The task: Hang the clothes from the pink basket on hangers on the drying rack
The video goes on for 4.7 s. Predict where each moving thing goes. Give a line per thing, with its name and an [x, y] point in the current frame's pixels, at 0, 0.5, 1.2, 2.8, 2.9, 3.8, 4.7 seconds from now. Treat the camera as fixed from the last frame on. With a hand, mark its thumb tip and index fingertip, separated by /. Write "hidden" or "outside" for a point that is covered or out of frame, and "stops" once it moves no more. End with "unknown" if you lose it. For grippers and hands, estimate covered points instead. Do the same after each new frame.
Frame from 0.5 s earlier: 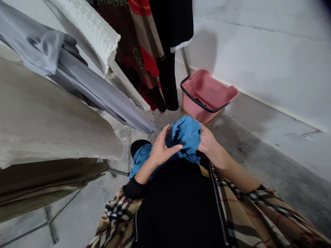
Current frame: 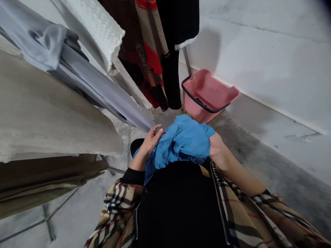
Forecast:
blue blouse: [181, 143] [183, 140] [158, 144] [144, 152] [145, 153] [147, 156] [150, 152]
pale thin wire hanger: hidden hidden hidden outside [206, 123] [183, 142] [176, 118]
left hand: [162, 129]/[162, 126] [169, 134]/[171, 128] [151, 126]/[158, 134] [134, 127]/[142, 132] [135, 127]/[142, 133] [164, 151]/[165, 158] [138, 140]/[138, 142]

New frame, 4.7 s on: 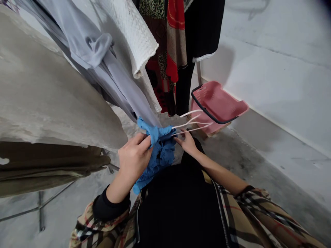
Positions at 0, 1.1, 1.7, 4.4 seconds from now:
blue blouse: [158, 153] [161, 151] [160, 151] [254, 69]
pale thin wire hanger: [186, 124] [165, 132] [162, 131] outside
left hand: [151, 139]/[150, 141] [136, 151]/[136, 153] [131, 154]/[132, 150] [150, 143]/[150, 141]
right hand: [180, 136]/[181, 133] [202, 128]/[202, 125] [202, 125]/[200, 122] outside

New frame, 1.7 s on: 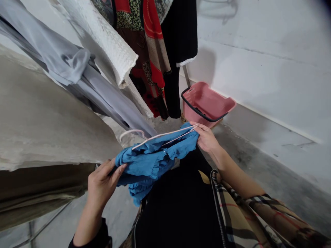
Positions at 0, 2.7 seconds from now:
blue blouse: [154, 158] [232, 69]
pale thin wire hanger: [154, 138] outside
left hand: [124, 166]/[125, 162] [146, 151]/[146, 148]
right hand: [193, 126]/[192, 123] outside

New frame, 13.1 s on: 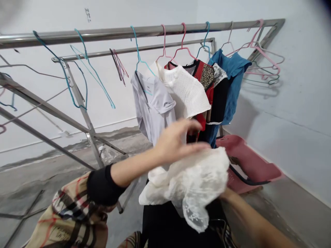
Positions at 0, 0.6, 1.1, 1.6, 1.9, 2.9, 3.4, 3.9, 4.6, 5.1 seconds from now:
light lavender shirt: [154, 107] [160, 118] [161, 120] [162, 131] [160, 132] [229, 166] [246, 163] [269, 160] stops
white knit top: [185, 93] [185, 93] [185, 93] [185, 93] [185, 93] [185, 93] [181, 102] [184, 99] [181, 111] [169, 118]
light pink hanger: [164, 55] [164, 55] [164, 55] [164, 55] [164, 55] [164, 55] [164, 55] [164, 55] [164, 55] [187, 36]
left hand: [208, 149]/[196, 133] [170, 90]/[162, 90] [167, 94]/[160, 97] [160, 106]/[160, 107] [162, 119]/[163, 122] [205, 133]/[203, 107] [198, 77]/[179, 65] [197, 73]/[191, 79] [197, 80]/[183, 84] [172, 101]/[175, 97]

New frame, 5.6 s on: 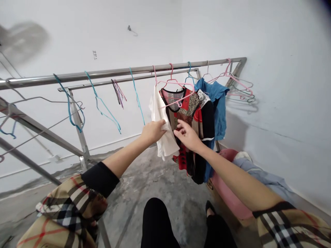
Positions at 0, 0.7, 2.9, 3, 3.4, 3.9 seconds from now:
white knit top: [163, 127] [159, 125] [256, 166] stops
light pink hanger: [173, 95] [176, 87] [173, 95] stops
red patterned top: [185, 121] [185, 121] [185, 121] [185, 121] [185, 121] [197, 124]
left hand: [164, 130]/[163, 125] [154, 126]/[153, 123] [200, 124]/[188, 107] [200, 125]/[188, 108] [208, 110]/[202, 97] [186, 110]/[175, 118]
right hand: [174, 131]/[176, 120] [193, 67]/[185, 84] unknown

